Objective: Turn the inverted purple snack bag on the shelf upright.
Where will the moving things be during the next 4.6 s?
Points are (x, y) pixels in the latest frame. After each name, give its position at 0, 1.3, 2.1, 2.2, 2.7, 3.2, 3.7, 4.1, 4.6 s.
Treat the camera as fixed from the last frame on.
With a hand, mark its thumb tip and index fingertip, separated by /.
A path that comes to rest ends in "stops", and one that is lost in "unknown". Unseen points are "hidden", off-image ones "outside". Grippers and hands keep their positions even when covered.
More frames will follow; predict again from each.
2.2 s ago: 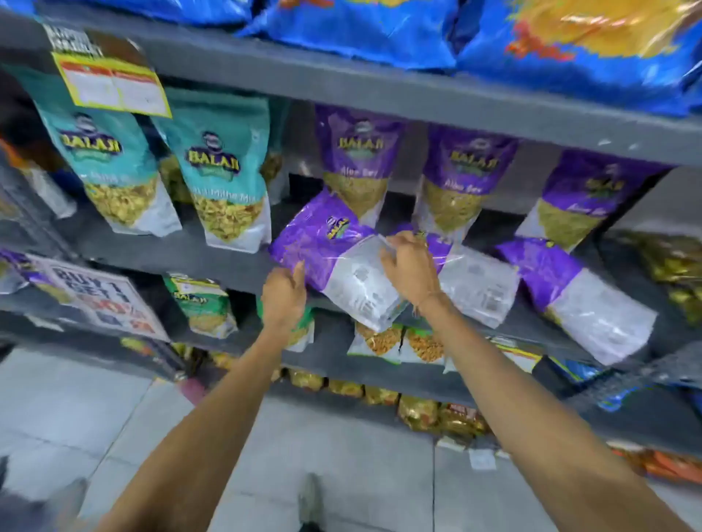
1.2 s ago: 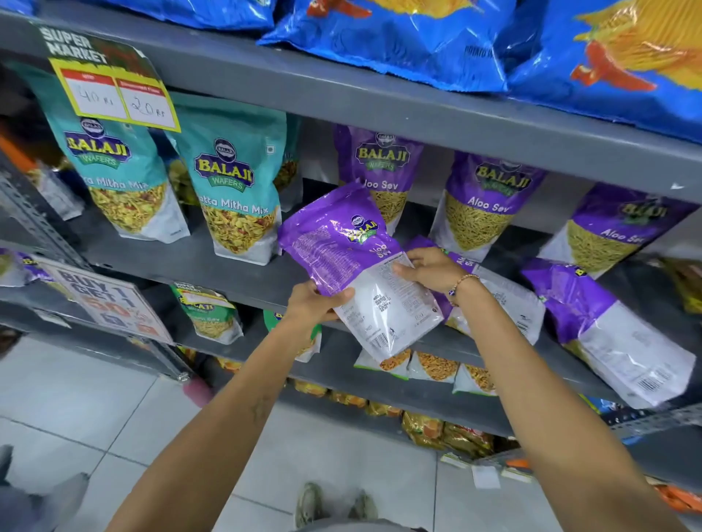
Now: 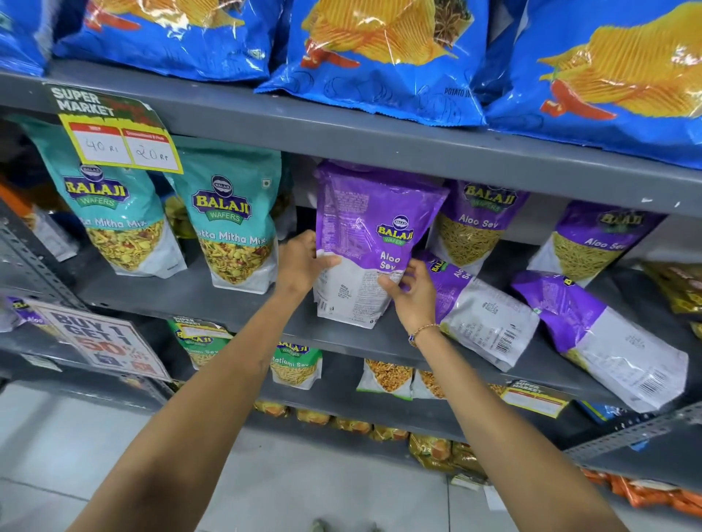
purple Balaji Aloo Sev bag: (367, 241) (348, 235) (355, 244) (352, 245) (353, 249) (345, 243) (351, 237) stops
purple Balaji Aloo Sev bag: (476, 310) (476, 310) (476, 310) (476, 310) (476, 310) (476, 310) (476, 310) (476, 310) (461, 312)
left hand: (339, 263)/(329, 247) (327, 261)/(310, 244) (332, 265)/(323, 258) (329, 266)/(321, 261) (347, 290)/(327, 299) (337, 282)/(315, 288) (349, 287)/(309, 252) (339, 292)/(303, 254) (437, 331)/(432, 336)
right hand: (378, 277)/(397, 265) (363, 284)/(389, 248) (368, 290)/(391, 276) (366, 291)/(390, 277) (450, 286)/(447, 269) (363, 299)/(380, 263) (353, 293)/(386, 280) (361, 299)/(392, 278) (477, 296)/(480, 286)

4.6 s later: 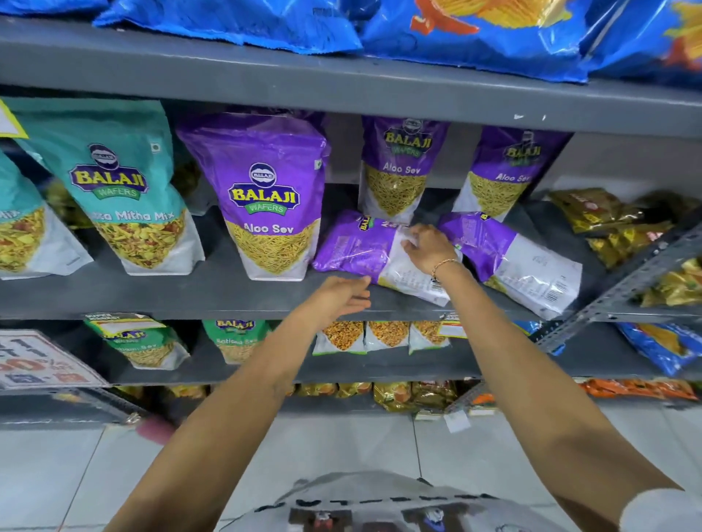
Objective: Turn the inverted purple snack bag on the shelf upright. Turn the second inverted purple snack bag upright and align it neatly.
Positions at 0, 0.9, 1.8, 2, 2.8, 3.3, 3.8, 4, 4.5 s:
purple Balaji Aloo Sev bag: (386, 257) (397, 237) (412, 200) (420, 197) (397, 206) (397, 201) (403, 208) (406, 213) (409, 210)
left hand: (369, 280)/(367, 286) (400, 251)/(369, 247) (381, 246)/(349, 229) (429, 274)/(392, 240) (360, 244)/(350, 228) (371, 219)/(367, 219) (394, 240)/(368, 215) (398, 244)/(370, 220) (477, 284)/(469, 293)
right hand: (404, 242)/(407, 232) (415, 223)/(424, 224) (419, 223)/(437, 215) (416, 230)/(437, 234) (424, 224)/(435, 199) (411, 228)/(423, 208) (416, 235)/(432, 221) (419, 241)/(436, 225) (542, 234)/(535, 227)

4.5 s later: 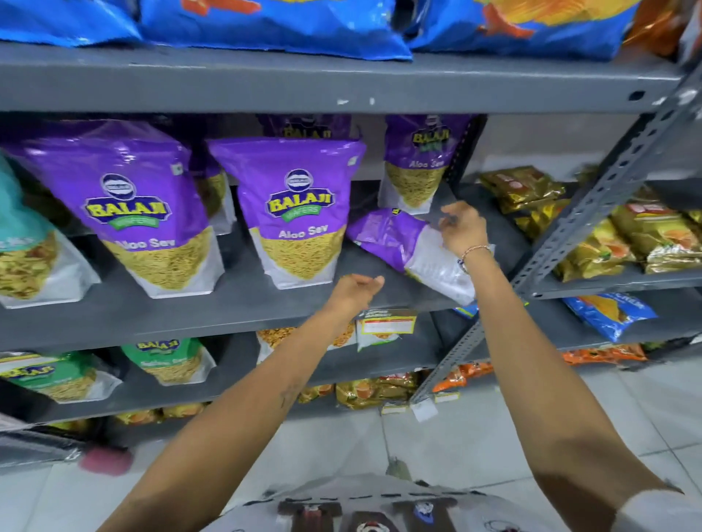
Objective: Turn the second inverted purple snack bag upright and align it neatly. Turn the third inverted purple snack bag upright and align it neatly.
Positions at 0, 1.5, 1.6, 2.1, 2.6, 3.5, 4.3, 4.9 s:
purple Balaji Aloo Sev bag: (419, 252) (421, 194) (426, 194) (436, 195) (415, 194) (426, 204) (433, 199) (439, 200)
left hand: (383, 279)/(378, 289) (403, 238)/(376, 214) (400, 237)/(382, 231) (450, 240)/(408, 213) (382, 214)/(369, 204) (409, 246)/(377, 217) (412, 256)/(375, 222) (379, 153)/(382, 153)
right hand: (447, 221)/(441, 214) (421, 229)/(441, 215) (420, 230)/(444, 218) (436, 264)/(423, 263) (436, 199)/(438, 195) (447, 218)/(439, 216) (471, 170)/(477, 162) (412, 264)/(428, 233)

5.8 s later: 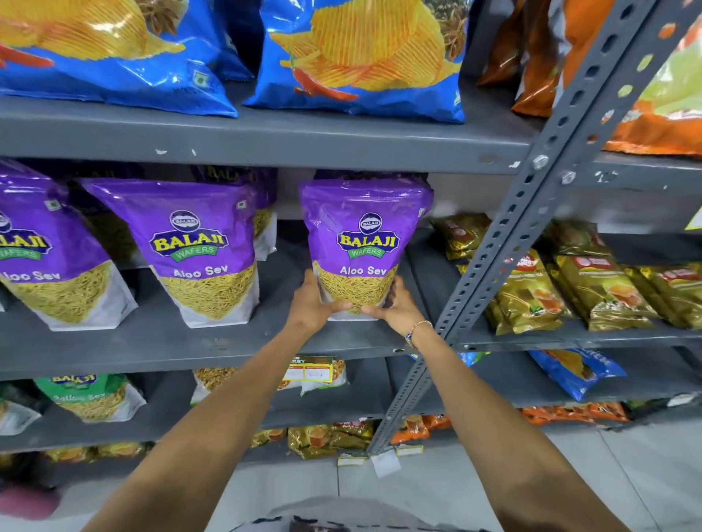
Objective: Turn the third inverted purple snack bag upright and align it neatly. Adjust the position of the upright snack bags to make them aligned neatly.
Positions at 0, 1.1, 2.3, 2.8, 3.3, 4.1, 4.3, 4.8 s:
purple Balaji Aloo Sev bag: (192, 250) (191, 249) (194, 247) (196, 246) (196, 244) (209, 246) stops
left hand: (355, 301)/(326, 275) (182, 318)/(169, 321) (210, 308)/(193, 289) (207, 298)/(195, 275) (145, 197)/(141, 196) (209, 307)/(198, 285) (209, 309)/(198, 288) (144, 330)/(138, 324)
right hand: (360, 312)/(379, 279) (228, 319)/(261, 282) (255, 184)/(251, 192) (248, 201)/(258, 193) (220, 313)/(260, 280) (216, 313)/(253, 279) (217, 316)/(254, 280) (179, 337)/(194, 338)

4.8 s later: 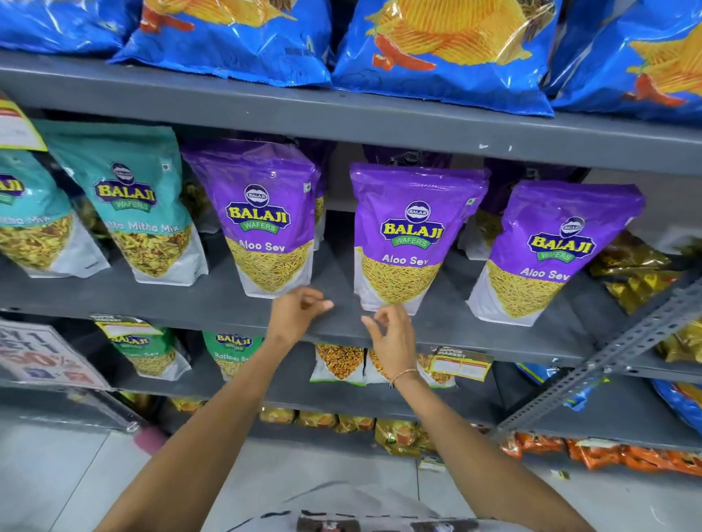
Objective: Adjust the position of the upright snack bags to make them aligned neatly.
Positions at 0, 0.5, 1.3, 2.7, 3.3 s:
left hand: (332, 305)/(323, 299) (281, 288)/(247, 254) (272, 288)/(250, 256) (265, 296)/(248, 265) (270, 294)/(253, 264)
right hand: (364, 316)/(376, 319) (288, 287)/(313, 261) (285, 288)/(301, 270) (288, 293)/(304, 268) (294, 292)/(307, 267)

